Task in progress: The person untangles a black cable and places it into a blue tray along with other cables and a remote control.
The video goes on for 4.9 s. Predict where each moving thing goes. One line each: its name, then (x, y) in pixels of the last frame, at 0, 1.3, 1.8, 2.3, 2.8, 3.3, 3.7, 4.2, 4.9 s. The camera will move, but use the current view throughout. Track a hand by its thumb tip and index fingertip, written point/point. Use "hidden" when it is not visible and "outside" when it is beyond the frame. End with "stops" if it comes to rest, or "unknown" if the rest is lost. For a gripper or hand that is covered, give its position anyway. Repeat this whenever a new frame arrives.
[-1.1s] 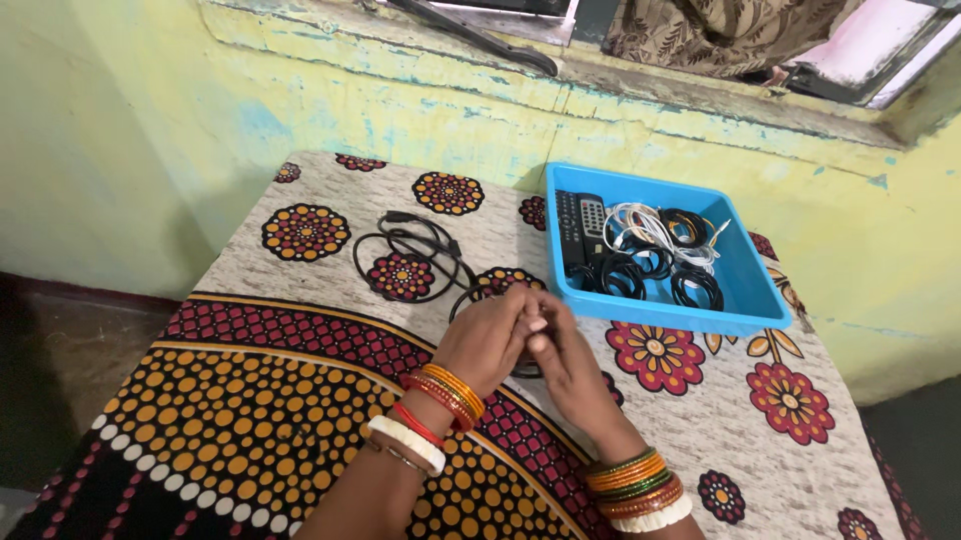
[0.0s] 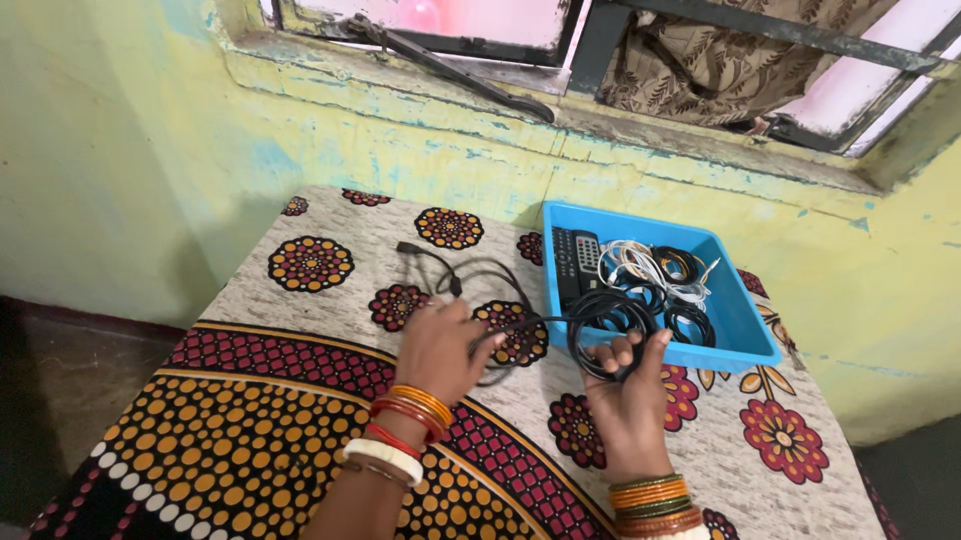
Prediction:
black cable: (578, 326) (531, 336) (521, 347) (518, 348) (480, 333) (489, 326) (514, 353) (552, 334) (547, 326)
left hand: (502, 338)/(479, 335) (565, 385)/(519, 312) (530, 333)/(521, 307) (520, 325)/(528, 342) (500, 310)/(474, 326) (535, 352)/(524, 355) (499, 315)/(486, 316) (434, 327)/(428, 301) (426, 271)/(424, 236)
right hand: (671, 333)/(635, 344) (610, 338)/(579, 353) (587, 340)/(561, 359) (595, 343)/(559, 357) (508, 380)/(531, 325) (514, 392)/(533, 321) (548, 350)/(549, 357) (622, 329)/(604, 346) (600, 333)/(591, 351)

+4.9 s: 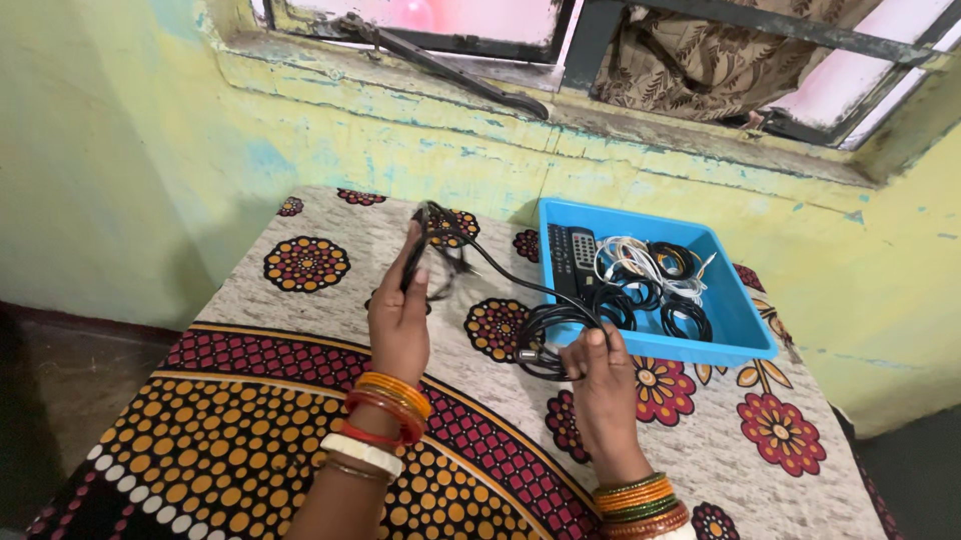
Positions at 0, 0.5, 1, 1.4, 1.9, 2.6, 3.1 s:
black cable: (544, 322) (557, 330) (545, 340) (537, 331) (510, 329) (505, 362) (566, 336)
left hand: (422, 269)/(419, 235) (473, 338)/(440, 296) (487, 365)/(502, 330) (552, 383)/(524, 340) (510, 319)/(500, 328) (493, 320)/(476, 327) (496, 321)/(507, 350)
right hand: (597, 329)/(587, 347) (610, 326)/(598, 335) (597, 330)/(589, 343) (604, 333)/(577, 351) (533, 348)/(529, 337) (520, 365)/(530, 352) (609, 325)/(609, 326)

